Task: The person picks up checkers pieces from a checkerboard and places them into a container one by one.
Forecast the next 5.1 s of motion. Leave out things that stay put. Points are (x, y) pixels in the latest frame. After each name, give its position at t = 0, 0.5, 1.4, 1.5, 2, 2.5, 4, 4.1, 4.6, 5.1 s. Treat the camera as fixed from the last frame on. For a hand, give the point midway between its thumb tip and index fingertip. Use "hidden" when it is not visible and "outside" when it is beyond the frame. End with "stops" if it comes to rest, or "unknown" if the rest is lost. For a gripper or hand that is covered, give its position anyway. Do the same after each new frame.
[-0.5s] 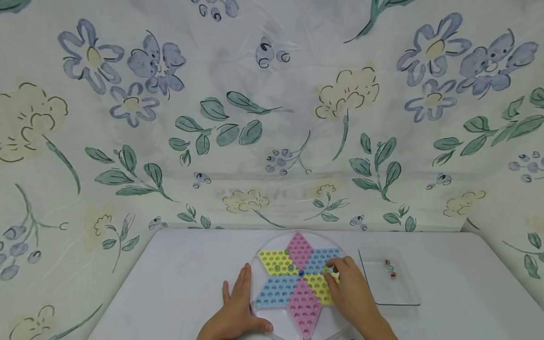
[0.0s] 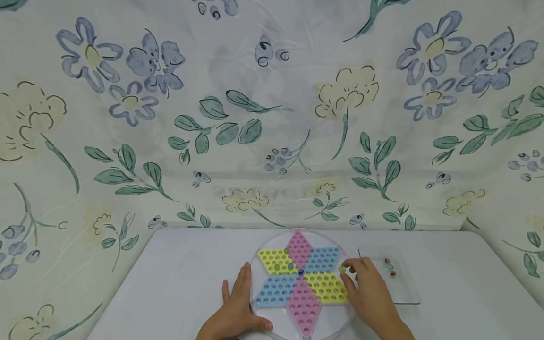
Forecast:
yellow-green glass marble: (343, 269) (355, 271) (370, 274) (371, 274) (372, 276) hidden (403, 298) stops
right hand: (326, 270) (339, 269) (354, 273) (354, 274) (354, 277) (350, 272) (308, 265) (307, 265) (297, 263) (289, 261)

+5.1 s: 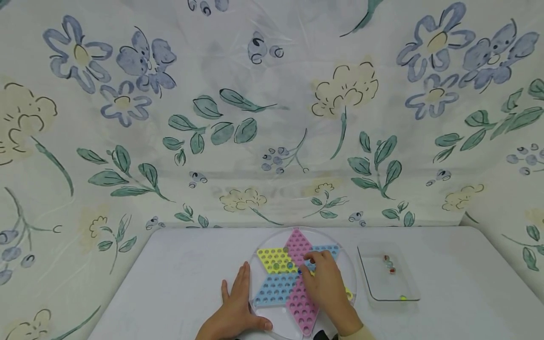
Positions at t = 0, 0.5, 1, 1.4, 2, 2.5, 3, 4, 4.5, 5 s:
dark blue glass marble: (299, 270) (300, 270) (300, 270) (300, 269) (301, 269) (301, 268) (301, 267) (308, 271) (316, 270) (322, 267)
right hand: (288, 260) (285, 262) (285, 267) (285, 267) (286, 268) (286, 267) (287, 267) (293, 270) (299, 268) (305, 266)

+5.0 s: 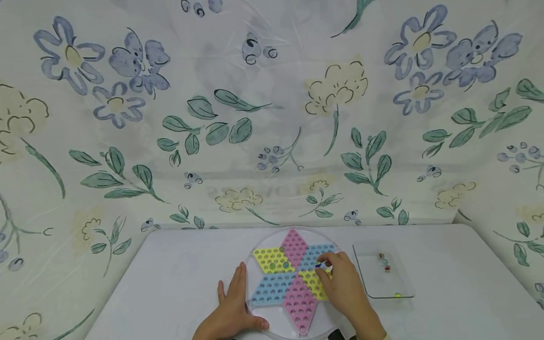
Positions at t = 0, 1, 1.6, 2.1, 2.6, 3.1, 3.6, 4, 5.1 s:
dark blue glass marble: (318, 265) (337, 258) (348, 256) (355, 255) (360, 256) (360, 258) (373, 268) (386, 277) (386, 277)
right hand: (301, 264) (321, 256) (332, 253) (341, 253) (346, 254) (345, 256) (342, 253) (323, 254) (291, 254)

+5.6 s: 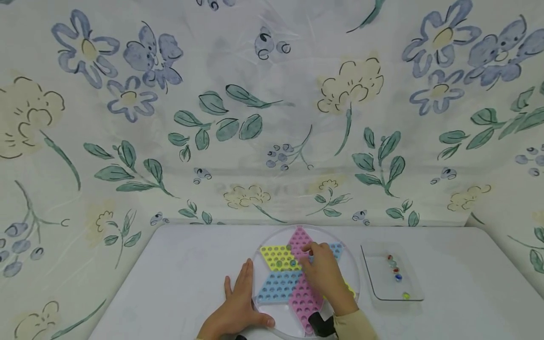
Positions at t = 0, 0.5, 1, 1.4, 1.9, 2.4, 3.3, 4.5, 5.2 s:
light blue glass marble: (292, 263) (293, 262) (293, 262) (294, 261) (294, 261) (294, 260) (304, 258) (337, 261) (354, 260)
right hand: (288, 254) (278, 256) (278, 257) (279, 259) (280, 260) (280, 259) (288, 257) (320, 258) (338, 258)

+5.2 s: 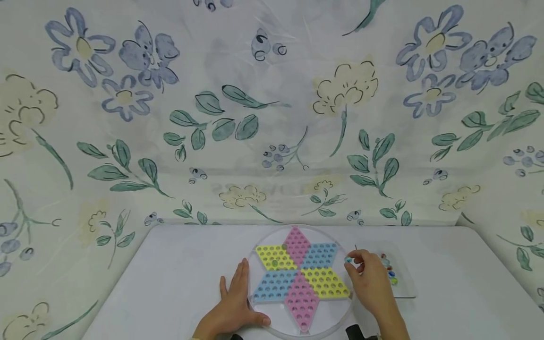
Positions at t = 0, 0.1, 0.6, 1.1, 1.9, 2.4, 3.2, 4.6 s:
light blue glass marble: (348, 260) (352, 260) (359, 258) (361, 259) hidden hidden (395, 297) (395, 297)
right hand: (332, 258) (336, 257) (344, 256) (348, 257) (348, 258) (338, 256) (312, 253) (273, 256)

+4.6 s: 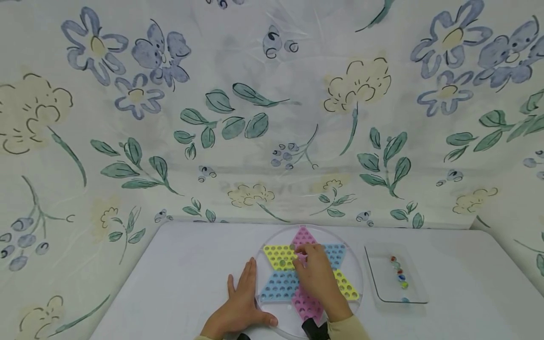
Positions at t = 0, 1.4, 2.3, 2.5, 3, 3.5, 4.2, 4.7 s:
pale green glass marble: (283, 262) (283, 262) (283, 261) (284, 261) (286, 260) (291, 261) (305, 263) (317, 264)
right hand: (281, 254) (269, 259) (268, 260) (268, 260) (270, 259) (275, 260) (289, 262) (301, 265)

